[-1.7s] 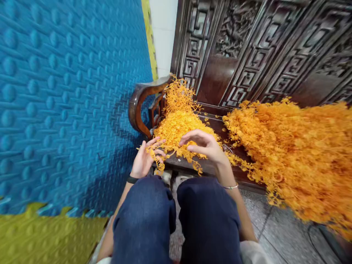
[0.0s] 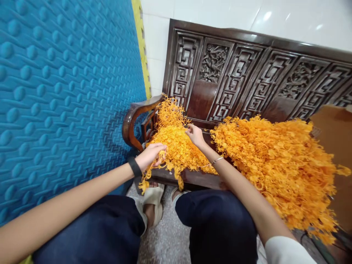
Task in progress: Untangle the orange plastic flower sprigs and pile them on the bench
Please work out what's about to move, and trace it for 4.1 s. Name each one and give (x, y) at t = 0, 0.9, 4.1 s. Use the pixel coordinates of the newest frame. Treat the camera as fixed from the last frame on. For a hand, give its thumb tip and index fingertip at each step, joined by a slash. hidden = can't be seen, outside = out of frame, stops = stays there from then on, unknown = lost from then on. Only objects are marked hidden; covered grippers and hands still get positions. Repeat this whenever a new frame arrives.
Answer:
orange plastic flower sprig: (150, 170) (152, 167) (196, 171)
left hand: (167, 149)/(166, 155) (166, 140)/(160, 147) (199, 177)/(192, 175)
right hand: (189, 131)/(187, 126) (173, 134)/(175, 137) unknown

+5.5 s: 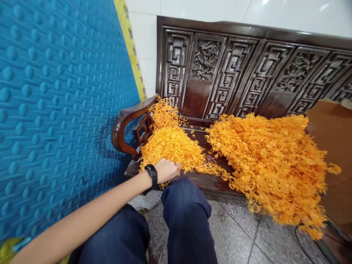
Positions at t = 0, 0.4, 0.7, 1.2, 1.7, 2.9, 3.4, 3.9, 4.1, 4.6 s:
orange plastic flower sprig: (168, 178) (157, 181) (154, 179) (153, 189) (145, 174) (146, 186) (145, 186) (147, 188) (145, 194) (145, 195)
left hand: (179, 170)/(176, 170) (171, 170)/(168, 167) (167, 168)/(162, 167) (156, 163)/(152, 172) (141, 140)/(154, 148) (145, 153)/(155, 155) (154, 167)/(150, 166) (155, 167)/(151, 177) (156, 165)/(148, 178) (156, 167)/(149, 180)

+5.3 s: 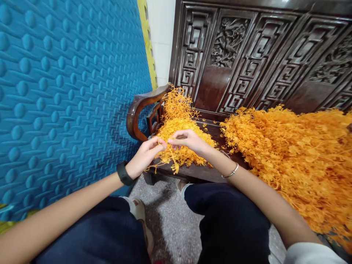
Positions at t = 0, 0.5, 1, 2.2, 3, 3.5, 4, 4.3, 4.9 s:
orange plastic flower sprig: (168, 157) (165, 167) (155, 166) (164, 175) (154, 167) (159, 166) (156, 162) (153, 165) (150, 165)
left hand: (169, 147)/(166, 149) (172, 153)/(161, 161) (162, 138)/(159, 145) (164, 169)/(164, 162) (162, 151)/(158, 155) (166, 143)/(163, 151) (157, 139)/(159, 144) (153, 142)/(158, 142) (155, 141)/(149, 146)
right hand: (168, 143)/(172, 145) (201, 116)/(202, 118) (191, 127)/(192, 119) (162, 166)/(164, 162) (164, 149)/(169, 148) (171, 129)/(176, 132) (184, 114)/(186, 117) (184, 120)/(187, 119) (156, 151)/(162, 153)

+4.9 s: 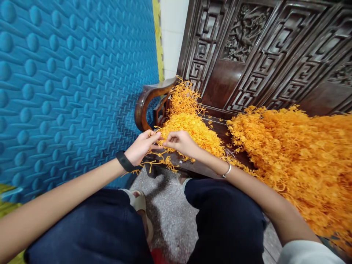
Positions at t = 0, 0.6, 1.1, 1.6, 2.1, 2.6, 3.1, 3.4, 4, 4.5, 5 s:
orange plastic flower sprig: (157, 158) (152, 163) (162, 158) (159, 149) (149, 159) (149, 153) (145, 164) (146, 170) (150, 172) (147, 174) (144, 177)
left hand: (163, 133)/(156, 139) (168, 135)/(161, 141) (170, 127)/(166, 132) (165, 125)/(161, 130) (158, 127)/(160, 130) (155, 124)/(156, 122) (166, 139)/(164, 144) (167, 140)/(158, 147) (168, 136)/(165, 143) (166, 137)/(159, 141) (176, 137)/(165, 142)
right hand: (163, 144)/(169, 146) (174, 134)/(179, 139) (173, 123)/(173, 130) (172, 119)/(170, 125) (192, 118)/(196, 121) (172, 123)/(172, 120) (164, 139)/(164, 136) (167, 137)/(170, 136) (201, 119)/(200, 119) (196, 130)/(193, 122) (170, 142)/(174, 146)

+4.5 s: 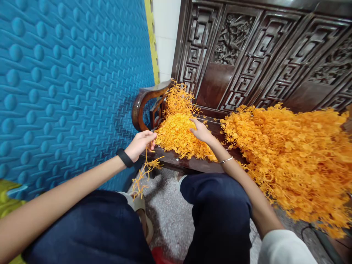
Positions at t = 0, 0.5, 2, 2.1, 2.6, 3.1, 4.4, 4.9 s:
orange plastic flower sprig: (145, 170) (142, 172) (145, 164) (151, 163) (156, 156) (169, 172) (184, 156) (174, 167)
left hand: (161, 135)/(155, 139) (170, 135)/(160, 139) (160, 135)/(162, 137) (159, 132)/(161, 132) (158, 126)/(160, 124) (178, 146)/(182, 133) (168, 141)/(162, 148) (169, 151)/(167, 147)
right hand: (191, 128)/(187, 122) (165, 139)/(170, 143) (186, 121)/(183, 118) (177, 125)/(175, 126) (166, 156)/(158, 148) (151, 154)/(150, 157) (204, 120)/(205, 120) (185, 122)/(184, 122)

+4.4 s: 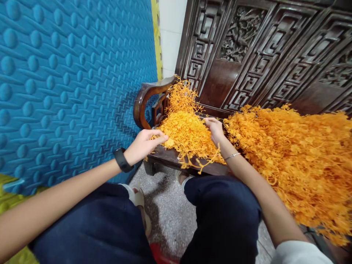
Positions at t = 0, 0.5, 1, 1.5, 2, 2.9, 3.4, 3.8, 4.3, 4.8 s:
orange plastic flower sprig: (187, 155) (175, 166) (177, 163) (159, 155) (174, 156) (173, 145) (166, 137) (163, 143) (166, 120) (154, 147)
left hand: (171, 140)/(165, 146) (171, 149)/(169, 145) (172, 141)/(169, 140) (168, 137)/(158, 145) (172, 136)/(169, 145) (175, 144)/(170, 148) (173, 142)/(169, 128) (174, 147)/(167, 128) (151, 122)/(156, 136) (165, 135)/(160, 141)
right hand: (208, 119)/(209, 118) (188, 119)/(187, 120) (171, 134)/(180, 136) (161, 153)/(159, 155) (173, 126)/(172, 131) (198, 116)/(195, 113) (175, 117)/(168, 124) (161, 142)/(157, 134) (175, 128)/(176, 128) (157, 149)/(164, 152)

